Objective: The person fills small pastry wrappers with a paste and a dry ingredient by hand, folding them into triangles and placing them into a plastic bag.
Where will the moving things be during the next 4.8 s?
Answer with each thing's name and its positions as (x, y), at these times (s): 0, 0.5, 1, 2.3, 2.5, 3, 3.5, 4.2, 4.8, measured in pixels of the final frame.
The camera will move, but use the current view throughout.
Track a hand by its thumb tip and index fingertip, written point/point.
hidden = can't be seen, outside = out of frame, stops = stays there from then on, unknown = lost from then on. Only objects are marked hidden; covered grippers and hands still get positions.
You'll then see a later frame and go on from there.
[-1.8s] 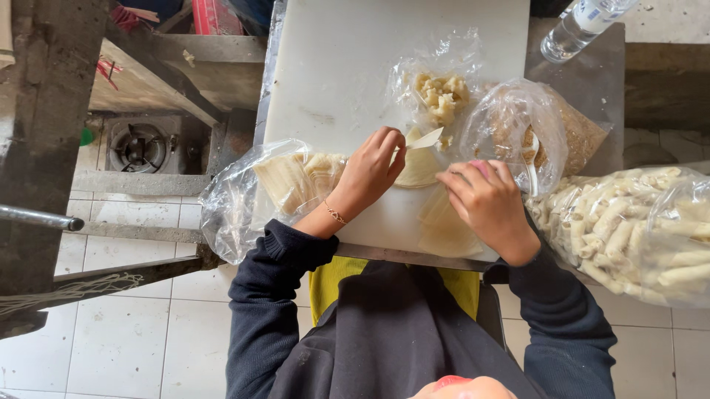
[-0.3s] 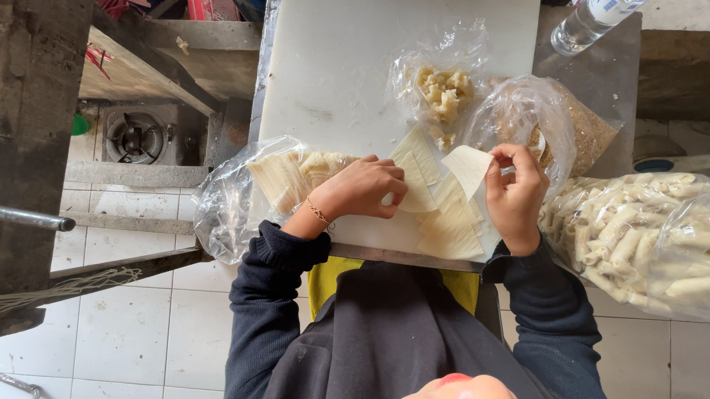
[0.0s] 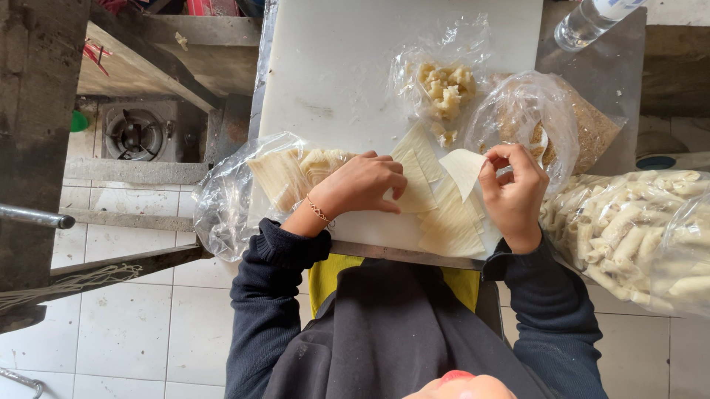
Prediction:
thin pastry wrapper: (463, 170) (440, 197) (431, 178) (443, 231) stops
left hand: (397, 209)/(390, 196) (395, 170)/(402, 157) (393, 161)/(398, 152) (390, 160)/(394, 149) (412, 172)/(421, 140) (427, 183)/(435, 140) (426, 179)/(440, 142) (396, 179)/(395, 159) (389, 210)/(378, 174)
right hand: (487, 160)/(488, 154) (444, 186)/(451, 185) (439, 190)/(446, 189) (436, 187)/(436, 173) (473, 148)/(463, 131) (465, 153)/(449, 140) (467, 160)/(452, 156) (438, 186)/(415, 160) (425, 211)/(396, 189)

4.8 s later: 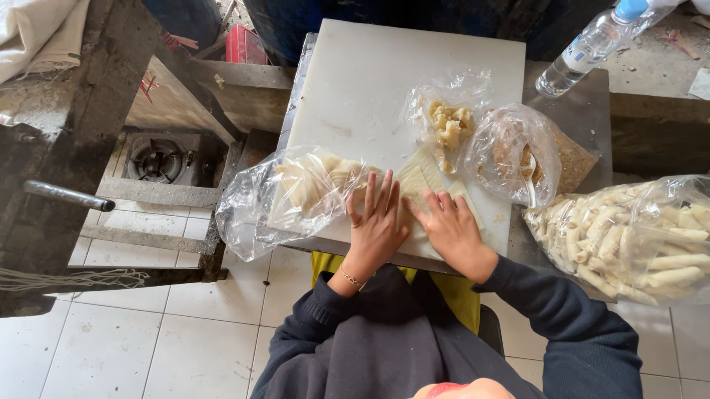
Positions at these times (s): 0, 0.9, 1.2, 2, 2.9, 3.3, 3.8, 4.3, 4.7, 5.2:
right hand: (434, 219)/(407, 198) (432, 206)/(406, 183) (445, 189)/(415, 165) (449, 160)/(434, 149) (430, 155)/(429, 153) (443, 168)/(421, 151) (450, 157)/(431, 137) (453, 154)/(429, 138) (452, 151)/(430, 137) (452, 162)/(420, 145)

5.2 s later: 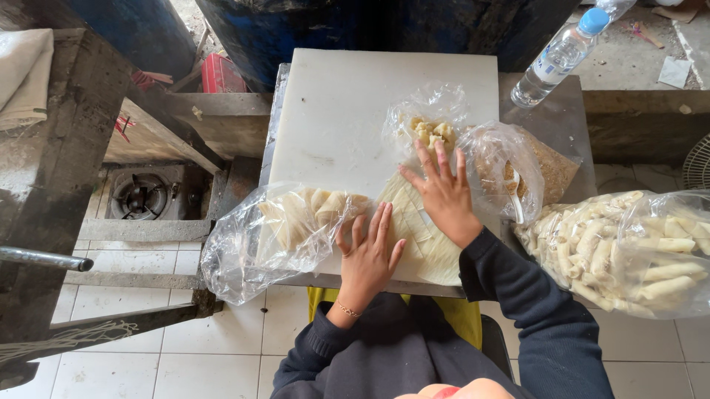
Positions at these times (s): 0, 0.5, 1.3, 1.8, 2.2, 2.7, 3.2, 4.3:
left hand: (402, 239)/(385, 204) (402, 237)/(384, 203) (401, 238)/(387, 208) (422, 244)/(423, 231) (418, 243)/(419, 232) (418, 245)/(418, 233) (422, 247)/(424, 233) (429, 256)/(425, 253)
right hand: (435, 182)/(402, 168) (440, 165)/(416, 158) (425, 188)/(433, 175) (413, 187)/(423, 170) (423, 182)/(427, 178) (429, 174)/(434, 168) (455, 202)/(452, 195) (493, 233)/(466, 201)

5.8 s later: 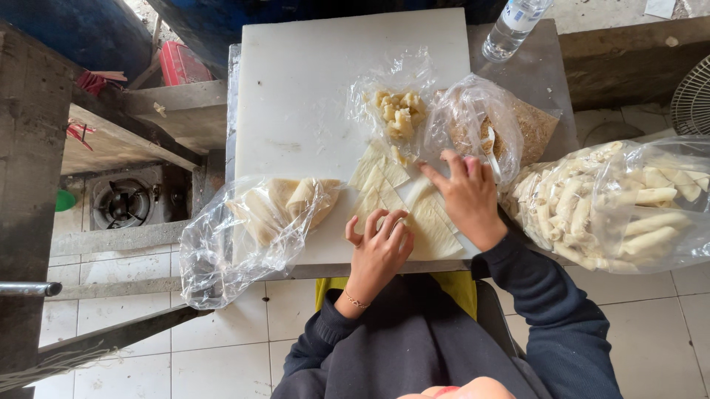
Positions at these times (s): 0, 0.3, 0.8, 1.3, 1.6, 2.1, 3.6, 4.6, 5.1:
white plastic spoon: (491, 149) (491, 149) (491, 149) (491, 149) (491, 149) (483, 154) (460, 219) (453, 236) (493, 157)
left hand: (408, 232)/(401, 233) (408, 232)/(402, 231) (408, 233)/(401, 231) (407, 233)/(401, 231) (406, 234)/(400, 231) (405, 236)/(402, 228) (401, 259)/(403, 250) (412, 257)/(418, 247) (414, 265)/(421, 255)
right hand: (450, 179)/(423, 168) (458, 174)/(431, 164) (461, 189)/(428, 167) (451, 199)/(420, 177) (456, 179)/(442, 161) (485, 179)/(490, 160) (479, 251)/(467, 238) (481, 259)/(470, 253) (478, 183)/(487, 167)

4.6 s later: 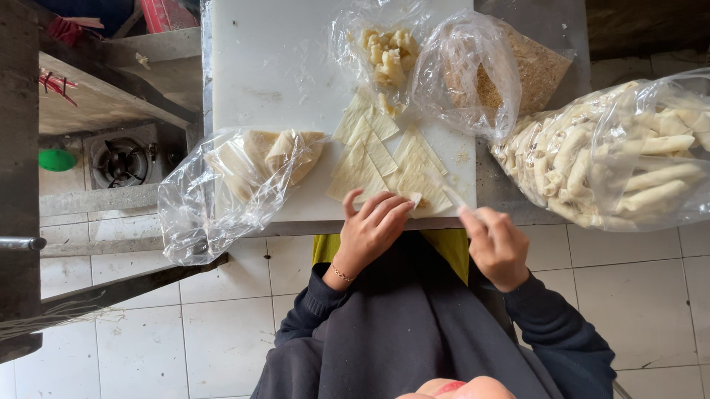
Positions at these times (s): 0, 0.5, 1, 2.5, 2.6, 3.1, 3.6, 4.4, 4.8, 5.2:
white plastic spoon: (446, 190) (491, 103) stops
thin pastry wrapper: (419, 181) (422, 182) (422, 180) (414, 180) (414, 179) (416, 178) (416, 177) (414, 174) (412, 169) (410, 168)
left hand: (404, 213)/(410, 201) (406, 221)/(413, 211) (406, 221)/(415, 211) (405, 193)/(410, 182) (406, 198)/(411, 187) (409, 195)/(412, 187) (409, 194)/(415, 182) (404, 193)/(410, 178) (403, 191)/(409, 171) (404, 191)/(407, 168)
right hand: (475, 214)/(464, 206) (474, 132)/(484, 114) (456, 206)/(457, 197) (424, 189)/(424, 181) (426, 190)/(423, 182) (422, 192)/(422, 184) (428, 191)/(422, 181) (424, 185)/(419, 175) (423, 185)/(415, 175) (418, 180)/(415, 171)

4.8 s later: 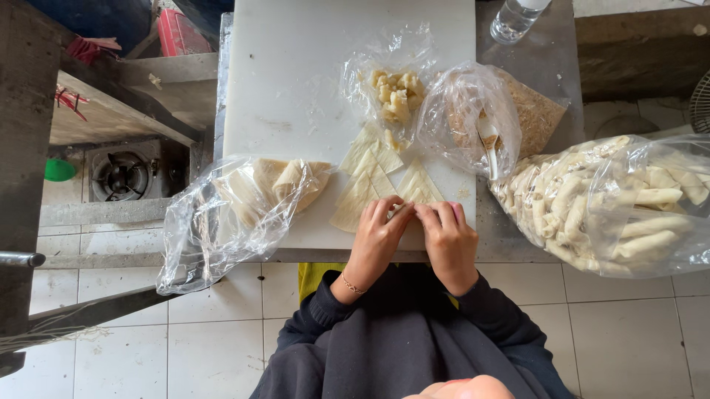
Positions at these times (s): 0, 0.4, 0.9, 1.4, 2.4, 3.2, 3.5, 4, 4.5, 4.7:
thin pastry wrapper: (415, 201) (413, 199) (412, 199) (410, 193) outside (565, 145) (606, 158) (689, 186) outside (638, 199)
left hand: (406, 221)/(412, 203) (406, 221)/(411, 200) (407, 221)/(410, 196) (407, 221)/(408, 201) (415, 238)/(410, 226) (415, 233)/(412, 227) stops
right hand: (425, 216)/(418, 206) (421, 211)/(418, 202) (424, 209)/(418, 194) (424, 207)/(420, 178) outside (678, 290)/(675, 282) outside (684, 130)/(691, 122) outside (666, 216)/(673, 193)

